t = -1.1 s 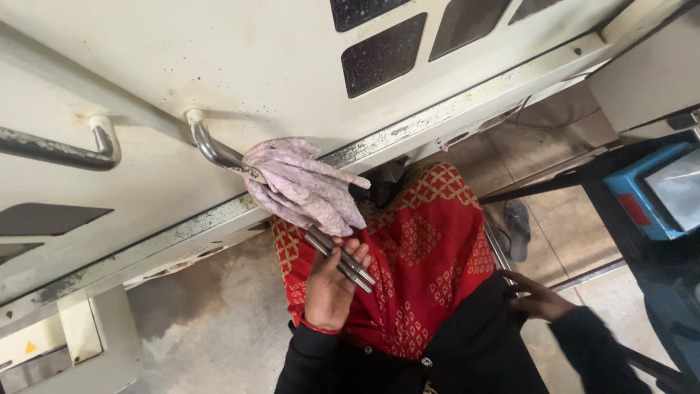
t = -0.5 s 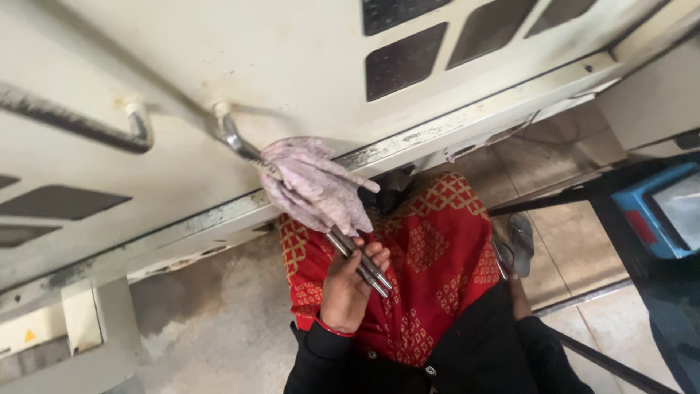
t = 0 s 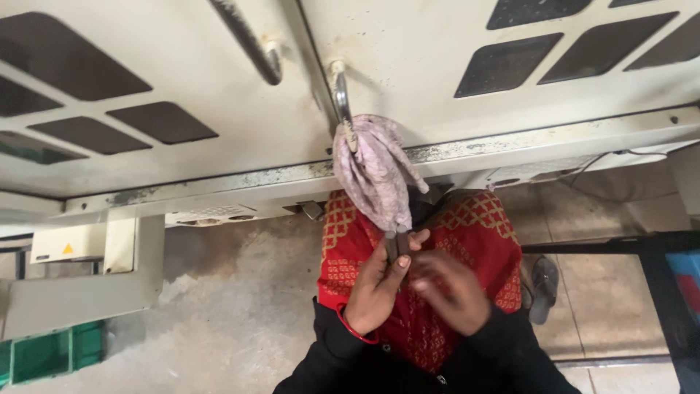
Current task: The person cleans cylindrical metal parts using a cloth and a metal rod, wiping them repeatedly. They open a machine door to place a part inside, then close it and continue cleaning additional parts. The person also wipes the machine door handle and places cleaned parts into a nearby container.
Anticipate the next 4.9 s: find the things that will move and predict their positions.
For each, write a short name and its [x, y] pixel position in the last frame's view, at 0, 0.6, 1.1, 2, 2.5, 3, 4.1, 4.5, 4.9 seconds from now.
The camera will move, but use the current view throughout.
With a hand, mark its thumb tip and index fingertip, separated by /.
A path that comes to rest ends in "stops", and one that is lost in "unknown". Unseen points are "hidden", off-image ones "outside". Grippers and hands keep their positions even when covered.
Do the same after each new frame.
dark cylindrical metal rod: [392, 252] [387, 258] [405, 245] [282, 68] [324, 88] [254, 96] [270, 95] [264, 91] [262, 89]
dark cylindrical metal rod: [404, 250] [392, 246] [417, 269] [398, 169] [387, 173] [372, 177] stops
left hand: [404, 256]/[413, 244] [369, 229]/[390, 219] [401, 258]/[412, 234] [297, 40]/outside [343, 65]/outside [213, 50]/outside [302, 63]/[313, 41] [292, 62]/[310, 36] [286, 62]/[310, 43]
right hand: [420, 286]/[414, 263] [402, 280]/[402, 247] [401, 274]/[397, 265] [356, 109]/[367, 106] [346, 132]/[357, 109] [334, 161]/[335, 123] [319, 141]/[326, 124] stops

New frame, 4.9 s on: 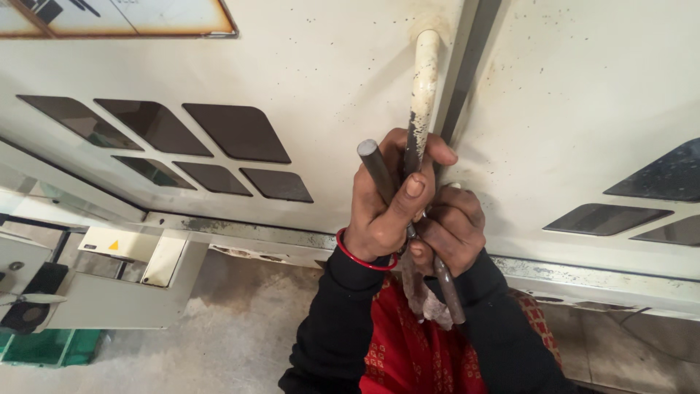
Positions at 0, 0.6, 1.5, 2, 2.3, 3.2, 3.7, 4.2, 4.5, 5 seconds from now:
right hand: [408, 235]/[413, 218] [412, 241]/[417, 225] [412, 235]/[414, 218] [408, 228]/[413, 216] [403, 227]/[410, 210] [402, 225]/[410, 209] [402, 224]/[409, 208] [400, 221]/[409, 210] stops

